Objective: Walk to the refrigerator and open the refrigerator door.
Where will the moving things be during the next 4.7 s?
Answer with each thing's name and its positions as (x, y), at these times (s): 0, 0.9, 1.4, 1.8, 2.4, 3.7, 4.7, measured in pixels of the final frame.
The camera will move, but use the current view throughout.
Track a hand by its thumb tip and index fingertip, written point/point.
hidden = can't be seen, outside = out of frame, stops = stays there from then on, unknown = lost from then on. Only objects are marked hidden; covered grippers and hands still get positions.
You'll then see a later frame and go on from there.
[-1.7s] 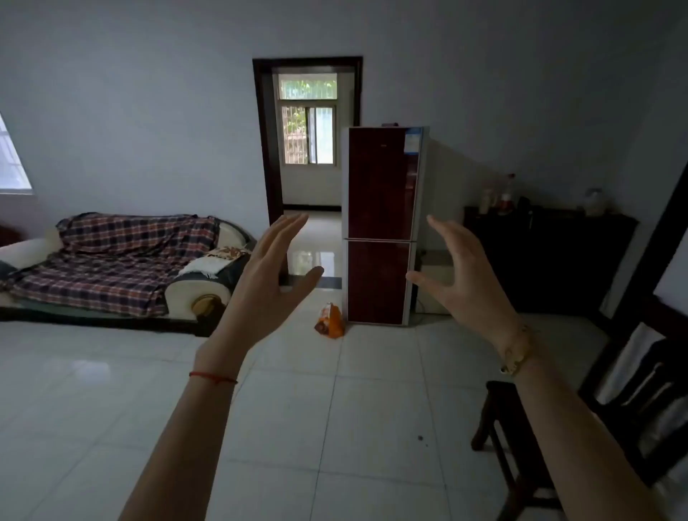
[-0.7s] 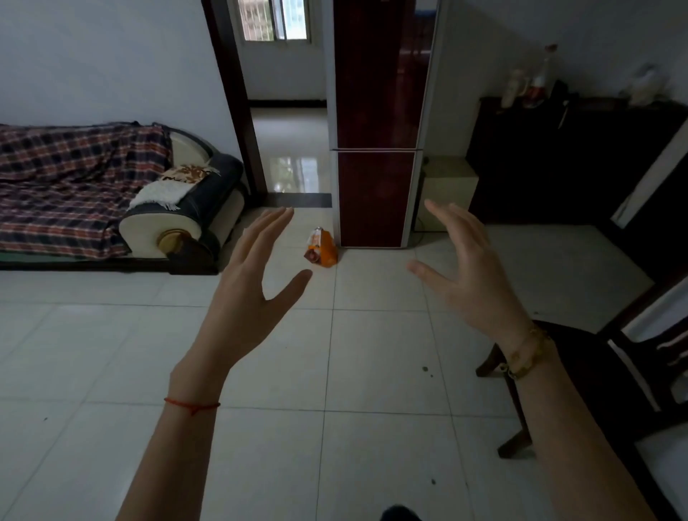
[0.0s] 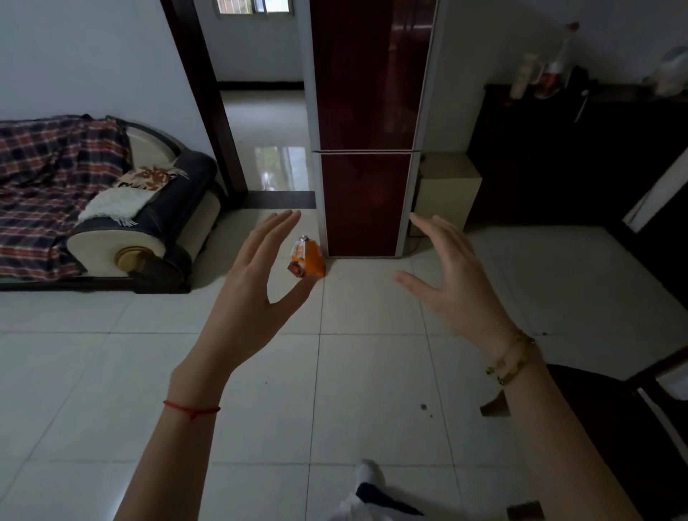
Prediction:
dark red upper refrigerator door: (372, 67) (372, 67) (372, 67) (372, 67) (372, 67) (372, 34) (373, 28)
left hand: (315, 277)/(297, 215) (285, 160)/(273, 130) (273, 120)/(264, 99) (277, 109)/(269, 89) (283, 83)/(275, 66) (301, 42)/(302, 37) (302, 51)/(303, 44)
right hand: (396, 271)/(414, 213) (344, 161)/(350, 134) (315, 124)/(322, 104) (311, 110)/(317, 93) (308, 82)/(312, 67) (298, 45)/(304, 27) (302, 39)/(311, 34)

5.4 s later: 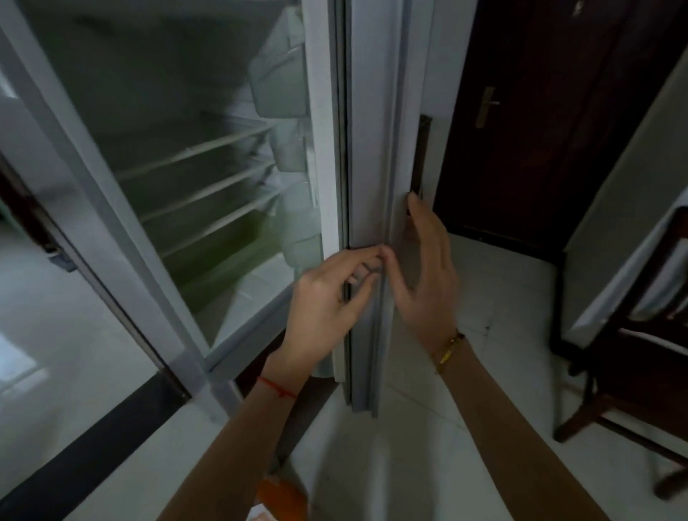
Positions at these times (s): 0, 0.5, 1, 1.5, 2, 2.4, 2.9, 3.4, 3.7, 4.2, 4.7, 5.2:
dark red upper refrigerator door: (360, 161) (399, 144) (412, 144) (415, 138) (413, 126) (413, 121) (409, 117) (397, 119) (400, 119) (408, 115) (424, 115) (424, 115)
left hand: (370, 273)/(378, 248) (461, 246)/(468, 214) (495, 227)/(507, 191) (498, 200)/(512, 179) (505, 180)/(508, 162) (499, 171)/(506, 159) (495, 158)/(499, 146) (485, 160)/(487, 135) (485, 156)/(486, 134) (490, 156)/(491, 134) (483, 155)/(476, 134) (432, 196)/(415, 172)
right hand: (390, 244)/(417, 201) (500, 213)/(511, 176) (551, 187)/(572, 148) (546, 173)/(577, 135) (547, 155)/(565, 121) (530, 148)/(550, 115) (515, 131)/(529, 102) (495, 121)/(504, 93) (492, 124)/(502, 95) (497, 126)/(507, 97) (497, 138)/(496, 118) (442, 177)/(434, 156)

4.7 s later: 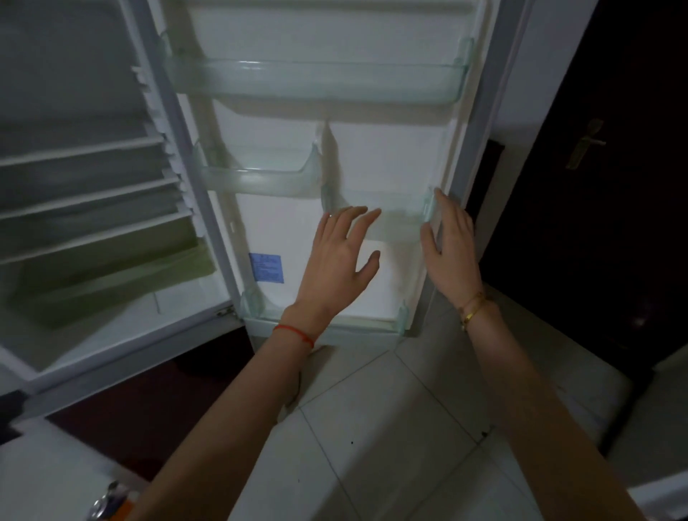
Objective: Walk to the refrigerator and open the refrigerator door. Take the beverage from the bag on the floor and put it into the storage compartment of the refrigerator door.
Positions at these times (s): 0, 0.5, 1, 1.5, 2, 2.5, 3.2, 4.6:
orange and white tote bag: (120, 509) (120, 509) (120, 509) (120, 509) (120, 509) (120, 509) (120, 509) outside
blue Pepsi can: (105, 506) (105, 506) (105, 506) (105, 506) (105, 506) (105, 506) (105, 506) outside
left hand: (375, 250)/(374, 212) (216, 305)/(198, 260) outside outside outside outside outside outside
right hand: (427, 223)/(439, 189) (279, 272)/(282, 234) (30, 354)/(40, 311) outside outside (9, 485)/(7, 471) (111, 497)/(116, 479) (17, 511)/(23, 509)

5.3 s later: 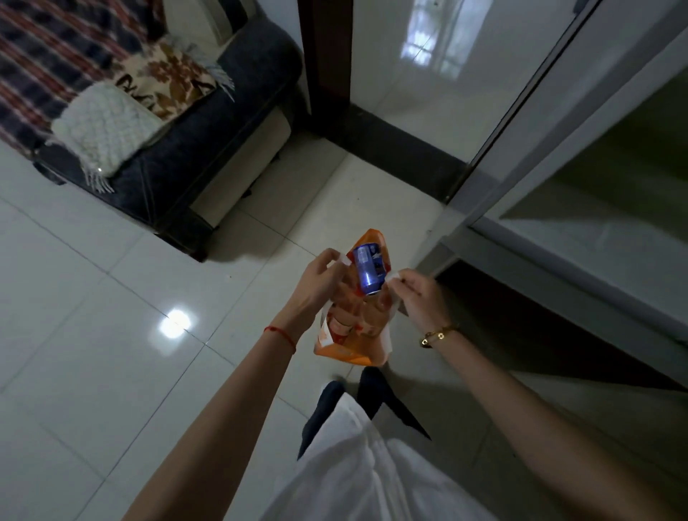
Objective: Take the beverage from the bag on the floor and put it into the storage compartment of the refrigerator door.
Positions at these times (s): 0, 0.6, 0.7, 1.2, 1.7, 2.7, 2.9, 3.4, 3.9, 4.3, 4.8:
orange and white tote bag: (356, 317) (384, 402) (396, 423) outside outside hidden hidden hidden hidden hidden outside
blue Pepsi can: (370, 269) (459, 420) (474, 461) outside outside hidden hidden hidden hidden hidden hidden
red-capped water bottle: hidden (412, 368) (434, 401) outside outside hidden hidden hidden hidden hidden hidden
green-capped bottle: hidden (444, 347) (461, 376) (568, 515) outside outside outside outside outside outside outside
left hand: (341, 266)/(349, 266) (459, 313)/(463, 322) (497, 346)/(503, 355) outside unknown
right hand: (390, 281)/(390, 296) (507, 434)/(494, 437) (520, 467)/(512, 472) outside outside unknown

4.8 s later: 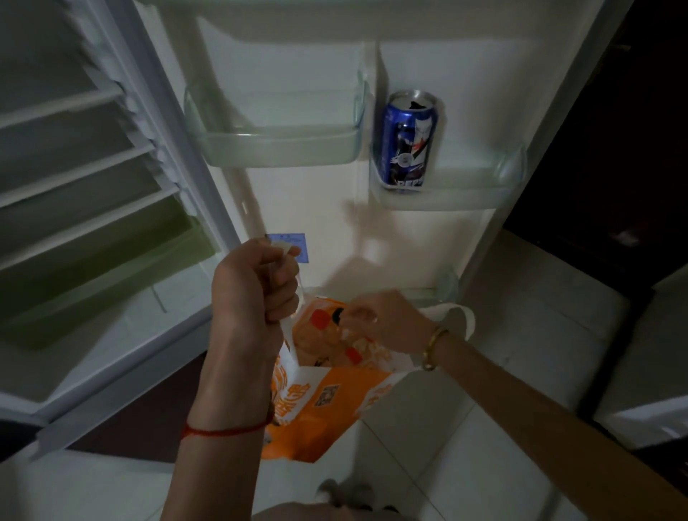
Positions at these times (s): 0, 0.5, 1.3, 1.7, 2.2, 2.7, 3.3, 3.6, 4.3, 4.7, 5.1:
orange and white tote bag: (328, 389) (288, 406) (240, 418) (234, 405) (250, 381) (257, 384) (271, 421) (270, 433) (274, 430) (274, 420) (281, 402)
red-capped water bottle: (315, 334) (294, 350) (301, 305) (288, 270) stops
red-capped water bottle: hidden hidden (262, 376) (257, 357) (276, 343) (283, 346) (304, 374) (310, 381) (340, 289) (325, 269) (324, 274)
red-capped water bottle: (348, 358) (312, 369) (257, 386) (253, 373) (265, 361) (272, 364) hidden hidden (297, 400) (306, 398) (308, 376)
green-capped bottle: (335, 324) (297, 339) (237, 362) (232, 353) (250, 338) (257, 341) (275, 372) (270, 381) (272, 383) (279, 378) (282, 359)
left hand: (279, 252)/(293, 251) (244, 279)/(259, 279) (194, 299)/(205, 301) (183, 299)/(196, 301) (198, 288)/(212, 293) (206, 285)/(220, 293) (225, 306)/(239, 314) (218, 313)/(232, 317) (236, 305)/(248, 296) (230, 311)/(246, 310) (241, 305)/(257, 304)
right hand: (341, 320)/(347, 321) (290, 349)/(293, 333) (319, 275)/(326, 258) (288, 243)/(297, 229) (280, 250)/(290, 247) (287, 257)/(305, 248) (308, 380)/(313, 375) (308, 377)/(315, 370) (347, 252)/(360, 237) (326, 240)/(333, 228) (321, 249)/(329, 239)

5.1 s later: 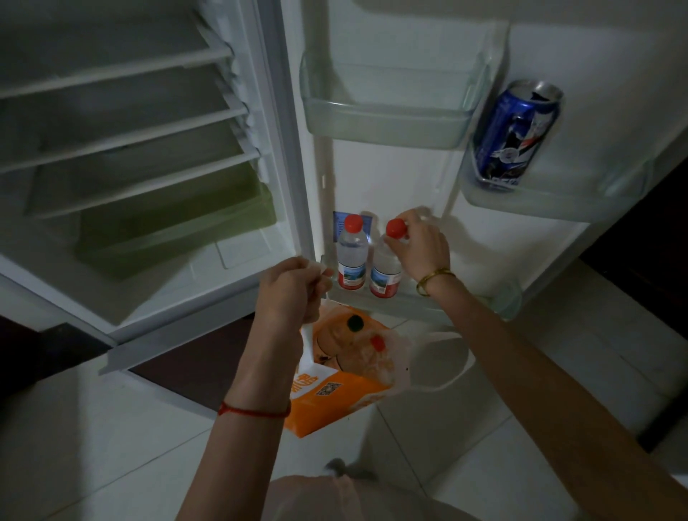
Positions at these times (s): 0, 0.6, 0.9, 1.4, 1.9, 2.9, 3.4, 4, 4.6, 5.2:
orange and white tote bag: (339, 374) (340, 379) (339, 390) (337, 411) (327, 413) (343, 394) (348, 385) (362, 367) (347, 382) (322, 400)
red-capped water bottle: (368, 356) (371, 367) (366, 364) (360, 361) (356, 359) (385, 321) (443, 265) (422, 266) stops
green-capped bottle: (345, 334) (347, 344) (350, 346) (352, 347) (340, 356) (358, 360) (366, 362) (381, 342) (371, 359) (356, 354)
left hand: (314, 275)/(330, 277) (314, 275)/(330, 275) (318, 273)/(334, 277) (325, 281)/(340, 273) (310, 283)/(327, 284) (331, 269)/(347, 268) (333, 274)/(349, 272) (344, 263)/(361, 265) (337, 264)/(357, 265) (326, 276)/(342, 271)
right hand: (387, 236)/(396, 227) (392, 241)/(408, 243) (373, 352)/(379, 355) (347, 328)/(354, 328) (370, 341)/(366, 333) (423, 277)/(416, 265) (463, 241)/(465, 226) (425, 241)/(430, 226) (396, 336)/(416, 360) (356, 346)/(379, 361)

